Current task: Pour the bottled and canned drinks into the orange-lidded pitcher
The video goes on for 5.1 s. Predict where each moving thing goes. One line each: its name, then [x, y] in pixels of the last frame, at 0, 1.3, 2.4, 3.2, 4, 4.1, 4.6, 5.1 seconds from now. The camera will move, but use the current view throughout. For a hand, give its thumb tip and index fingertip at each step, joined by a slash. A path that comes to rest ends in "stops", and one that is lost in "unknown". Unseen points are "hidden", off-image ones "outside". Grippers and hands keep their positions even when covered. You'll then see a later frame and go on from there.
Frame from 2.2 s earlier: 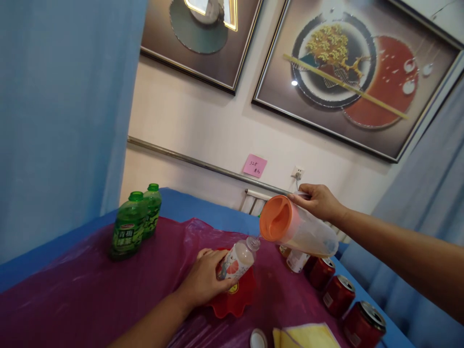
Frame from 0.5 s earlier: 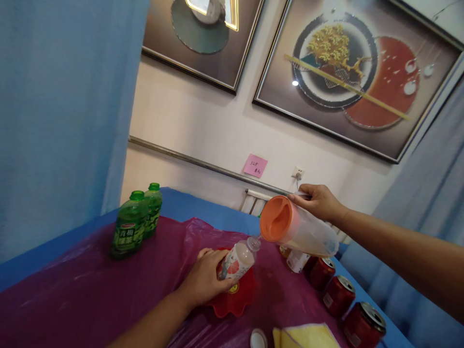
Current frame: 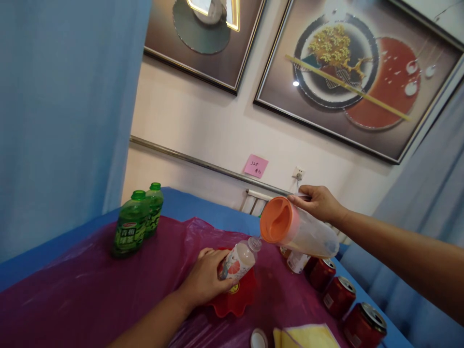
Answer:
clear pitcher with orange lid: [299, 229] [300, 231] [294, 238] [277, 241] [288, 230] stops
clear bottle with white and pink label: [239, 262] [238, 263] [238, 261] [233, 253] [232, 253] [231, 251] [233, 253] [236, 258]
white bottle cap: [259, 339] [259, 339] [259, 339] [259, 339] [259, 337] [257, 343] [271, 260] [260, 236]
left hand: [234, 283]/[234, 263] [233, 283]/[234, 264] [233, 282]/[234, 264] [231, 270]/[229, 248] [232, 266]/[227, 251] [231, 265]/[225, 250] [232, 269]/[228, 246] [233, 275]/[233, 252]
right hand: [288, 198]/[309, 203] [289, 198]/[310, 204] [291, 207]/[308, 216] [298, 228]/[296, 244] outside/[253, 330] outside/[247, 331] [271, 267]/[265, 252] [260, 240]/[264, 238]

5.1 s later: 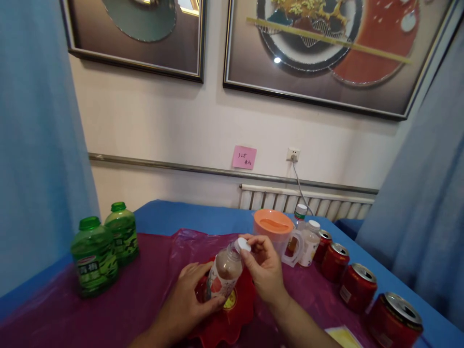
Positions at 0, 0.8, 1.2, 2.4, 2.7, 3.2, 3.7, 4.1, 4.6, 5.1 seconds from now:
clear bottle with white and pink label: [225, 274] [227, 281] [227, 279] [229, 281] [229, 283] [230, 285] [229, 286] [229, 284] [229, 284] [229, 287]
white bottle cap: [243, 246] [245, 257] [242, 254] [245, 254] [246, 256] [246, 258] [244, 259] [243, 256] [242, 256] [246, 260]
left hand: [222, 297]/[222, 267] [222, 305]/[226, 272] [222, 304]/[223, 269] [223, 309]/[224, 271] [222, 310]/[224, 272] [224, 313]/[225, 273] [224, 313]/[227, 274] [225, 312]/[227, 273] [225, 312]/[226, 274] [227, 318]/[231, 276]
right hand: [242, 252]/[249, 247] [235, 266]/[242, 248] [245, 258]/[241, 242] [246, 260]/[241, 245] [245, 262]/[240, 246] [243, 267]/[239, 252] [235, 275]/[244, 246] [247, 259]/[243, 246] [242, 264]/[241, 251] [241, 271]/[241, 246]

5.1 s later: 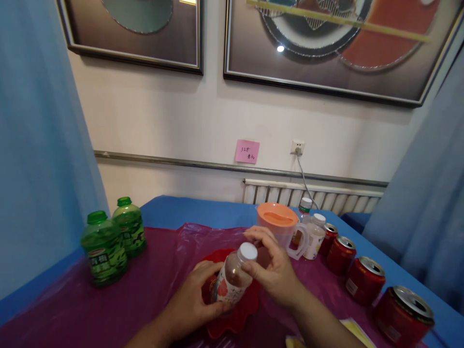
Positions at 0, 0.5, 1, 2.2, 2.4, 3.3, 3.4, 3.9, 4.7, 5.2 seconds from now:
clear bottle with white and pink label: [233, 278] [233, 277] [233, 278] [233, 277] [233, 277] [234, 275] [243, 282] [337, 261] [327, 256] [328, 257]
white bottle cap: [248, 252] [252, 241] [248, 250] [246, 251] [245, 250] [249, 243] [257, 242] [348, 230] [336, 232] [335, 235]
left hand: [231, 307]/[234, 267] [231, 306]/[232, 267] [230, 309]/[234, 269] [229, 306]/[233, 267] [228, 305]/[232, 265] [226, 299]/[228, 260] [222, 287]/[224, 254] [219, 269]/[220, 254] [220, 270]/[221, 258] [213, 266]/[213, 257]
right hand: [243, 263]/[243, 239] [252, 249]/[251, 233] [245, 260]/[242, 243] [247, 262]/[252, 231] [249, 254]/[248, 235] [237, 254]/[243, 239] [246, 250]/[253, 241] [335, 230]/[346, 229] [327, 235]/[342, 231] unknown

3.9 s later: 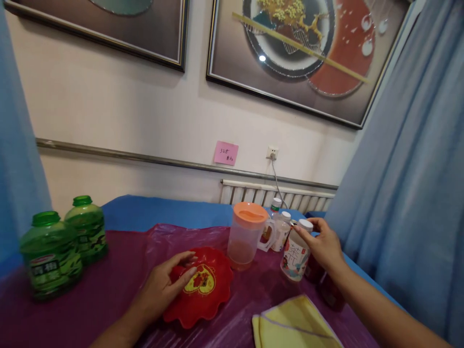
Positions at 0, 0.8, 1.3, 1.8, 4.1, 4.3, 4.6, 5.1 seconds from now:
clear pitcher with orange lid: [246, 235] [246, 235] [246, 235] [246, 235] [245, 237] [244, 237] [252, 225] [255, 213]
white bottle cap: [305, 225] [298, 229] stops
green plastic tea bottle: [51, 256] [51, 256] [51, 256] [51, 256] [204, 252] [203, 252] [202, 254] [203, 256]
left hand: [194, 269]/[195, 255] [194, 270]/[195, 259] [187, 266]/[187, 258] [155, 246]/[155, 243] [205, 264]/[199, 247] [204, 266]/[199, 248] [203, 268]/[199, 249] [204, 271]/[201, 253]

